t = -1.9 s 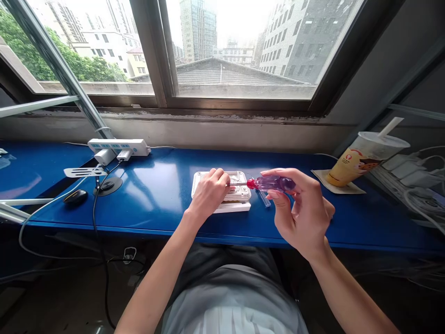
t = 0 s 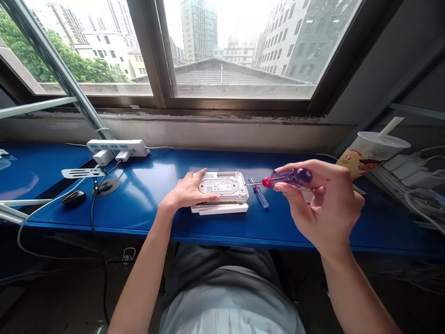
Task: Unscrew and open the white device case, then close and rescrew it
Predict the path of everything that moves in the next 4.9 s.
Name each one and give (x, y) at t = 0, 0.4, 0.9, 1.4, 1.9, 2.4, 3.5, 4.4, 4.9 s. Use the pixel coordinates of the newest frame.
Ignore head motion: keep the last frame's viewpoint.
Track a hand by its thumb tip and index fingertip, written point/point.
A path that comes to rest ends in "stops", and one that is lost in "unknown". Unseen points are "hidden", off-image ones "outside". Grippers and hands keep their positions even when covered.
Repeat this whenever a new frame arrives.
purple screwdriver with red collar: (282, 179) (285, 185) (282, 183) (289, 185) (272, 186) (263, 185) (261, 189) (262, 187) (259, 189)
left hand: (217, 198)/(207, 170) (220, 200)/(208, 169) (222, 197)/(209, 166) (221, 198)/(208, 162) (220, 192)/(207, 162) (216, 183)/(206, 158) (213, 168)/(202, 161) (209, 169)/(200, 162) (206, 169)/(201, 163)
right hand: (270, 188)/(291, 167) (275, 190)/(293, 173) (272, 189)/(290, 170) (280, 189)/(297, 170) (263, 189)/(276, 174) (253, 188)/(261, 177) (250, 191)/(253, 180) (266, 191)/(258, 175) (263, 190)/(255, 179)

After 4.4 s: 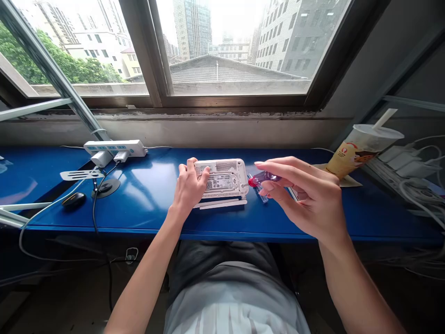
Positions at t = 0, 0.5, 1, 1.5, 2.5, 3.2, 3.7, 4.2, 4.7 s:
purple screwdriver with red collar: (261, 180) (258, 183) (258, 179) (254, 175) (253, 179) (255, 176) stops
right hand: (264, 184)/(256, 169) (262, 183)/(254, 173) (258, 183)/(253, 171) (258, 179)/(251, 164) (255, 181)/(249, 170) (252, 182)/(246, 168) (252, 180)/(255, 162) (256, 179)/(250, 160) (260, 178)/(248, 160)

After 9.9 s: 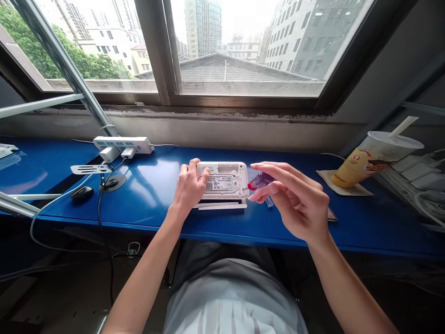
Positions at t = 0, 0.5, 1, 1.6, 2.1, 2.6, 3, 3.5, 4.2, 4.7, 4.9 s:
white plastic router case: (220, 182) (220, 182) (220, 182) (220, 184) (220, 192) (221, 193) (219, 192) (226, 195) (223, 196) stops
purple screwdriver with red collar: (259, 181) (259, 182) (260, 179) (276, 177) (271, 178) (269, 180) (269, 177) (284, 178) (289, 178) (279, 182) (273, 181)
left hand: (207, 168)/(201, 160) (207, 167)/(201, 160) (206, 168)/(201, 160) (206, 169)/(201, 163) (208, 173)/(204, 172) (205, 170)/(202, 181) (240, 191)/(226, 182) (229, 188)/(237, 189) (220, 191)/(239, 195) (228, 181)/(235, 184) (216, 174)/(217, 170)
right hand: (265, 188)/(257, 171) (261, 187)/(256, 173) (262, 183)/(260, 167) (279, 181)/(283, 163) (272, 176)/(272, 166) (268, 177)/(269, 170) (268, 175)/(269, 168) (287, 176)/(286, 166) (298, 174)/(297, 161) (287, 181)/(286, 168) (277, 181)/(275, 168)

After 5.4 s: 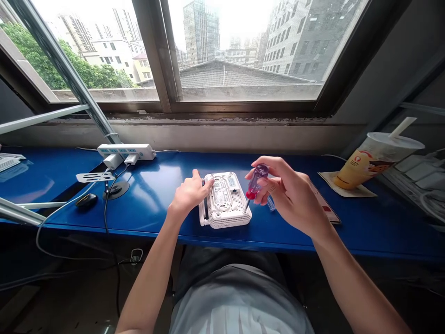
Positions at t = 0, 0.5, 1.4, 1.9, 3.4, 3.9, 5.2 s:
white plastic router case: (225, 199) (228, 197) (222, 177) stops
purple screwdriver with red collar: (256, 184) (265, 188) (259, 195) (261, 206) (262, 199) (251, 197) (261, 196)
left hand: (213, 179)/(201, 180) (222, 177)/(205, 177) (223, 179)/(210, 169) stops
right hand: (255, 178)/(251, 170) (269, 184)/(268, 173) (255, 203)/(266, 194) (263, 217)/(252, 209) (276, 208)/(259, 198) (255, 201)/(247, 198) (267, 204)/(258, 198)

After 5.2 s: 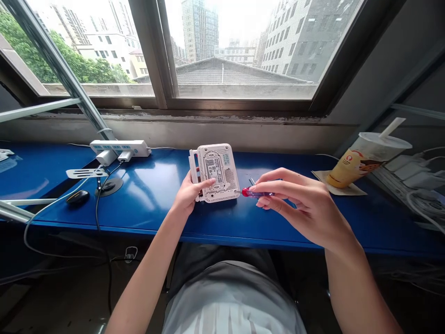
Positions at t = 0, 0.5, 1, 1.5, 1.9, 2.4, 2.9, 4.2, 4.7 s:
right hand: (260, 200)/(251, 194) (260, 201)/(257, 189) (265, 201)/(251, 191) (266, 200)/(249, 189) (258, 196)/(251, 187) (260, 201)/(255, 189) (263, 200)/(253, 188) (257, 209)/(252, 200) (263, 208)/(250, 193)

